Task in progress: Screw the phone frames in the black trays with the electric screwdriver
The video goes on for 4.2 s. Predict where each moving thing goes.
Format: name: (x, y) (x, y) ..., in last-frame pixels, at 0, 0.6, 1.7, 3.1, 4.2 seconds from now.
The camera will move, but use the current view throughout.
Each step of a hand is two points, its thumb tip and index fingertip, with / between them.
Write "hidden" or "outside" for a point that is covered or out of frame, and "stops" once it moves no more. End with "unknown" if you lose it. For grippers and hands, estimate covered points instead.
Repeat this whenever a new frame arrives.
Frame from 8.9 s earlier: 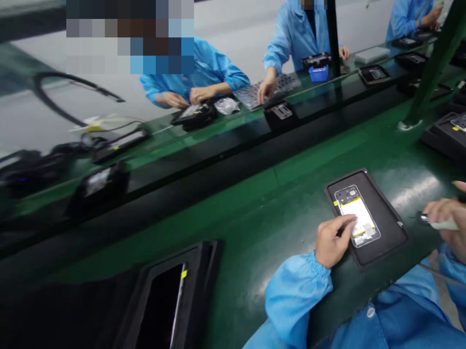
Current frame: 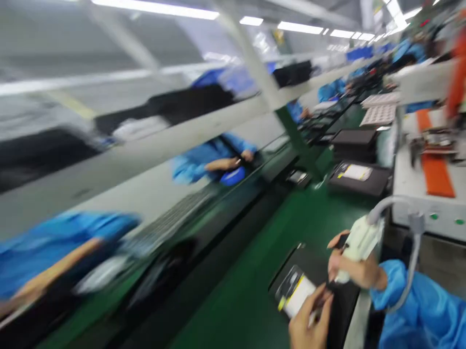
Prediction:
white electric screwdriver: hidden (324, 268) (324, 272) (316, 279) (310, 288)
left hand: (338, 277)/(334, 266) (328, 318)/(321, 302) (325, 319)/(311, 299) (316, 332)/(311, 313) (325, 329)/(328, 321)

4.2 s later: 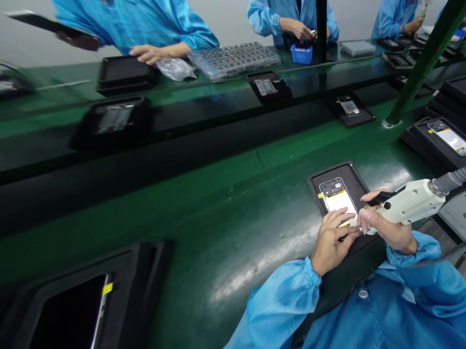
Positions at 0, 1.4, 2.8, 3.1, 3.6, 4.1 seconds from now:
white electric screwdriver: (408, 206) (406, 209) (394, 202) stops
left hand: (357, 233)/(362, 231) (360, 239)/(360, 231) (338, 224)/(351, 219) (335, 225)/(350, 218) stops
right hand: (362, 211)/(362, 201) (359, 215)/(360, 219) (358, 204)/(362, 199) stops

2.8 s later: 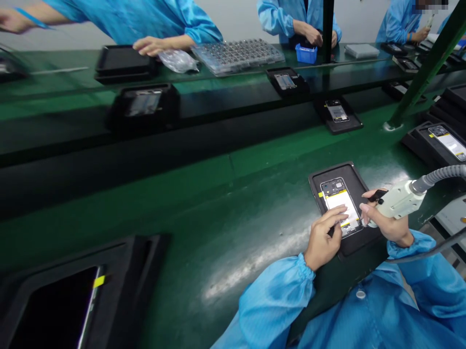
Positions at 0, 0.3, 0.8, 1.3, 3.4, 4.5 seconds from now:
white electric screwdriver: (397, 202) (394, 203) (395, 204) (397, 205) hidden (396, 185)
black foam tray: (347, 207) (347, 207) (347, 207) (347, 207) (347, 207) (346, 221)
left hand: (338, 223)/(351, 218) (336, 224)/(350, 218) (334, 224)/(349, 216) (334, 224)/(349, 216) (313, 217)/(322, 203) (321, 232)/(306, 215)

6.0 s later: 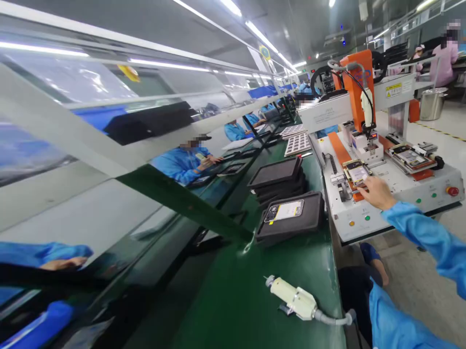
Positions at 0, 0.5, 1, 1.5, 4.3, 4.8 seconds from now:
phone frame with yellow tab: (359, 175) (347, 210) (329, 262) (299, 347) outside outside

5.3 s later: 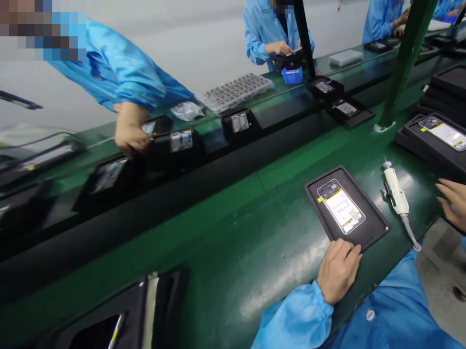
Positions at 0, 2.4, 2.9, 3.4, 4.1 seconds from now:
white electric screwdriver: (395, 190) (372, 195) (366, 195) (364, 197) (385, 181)
left hand: (360, 255)/(362, 247) (376, 209)/(368, 188) (373, 205)/(360, 188) (379, 210)/(361, 190) (333, 207)/(327, 193)

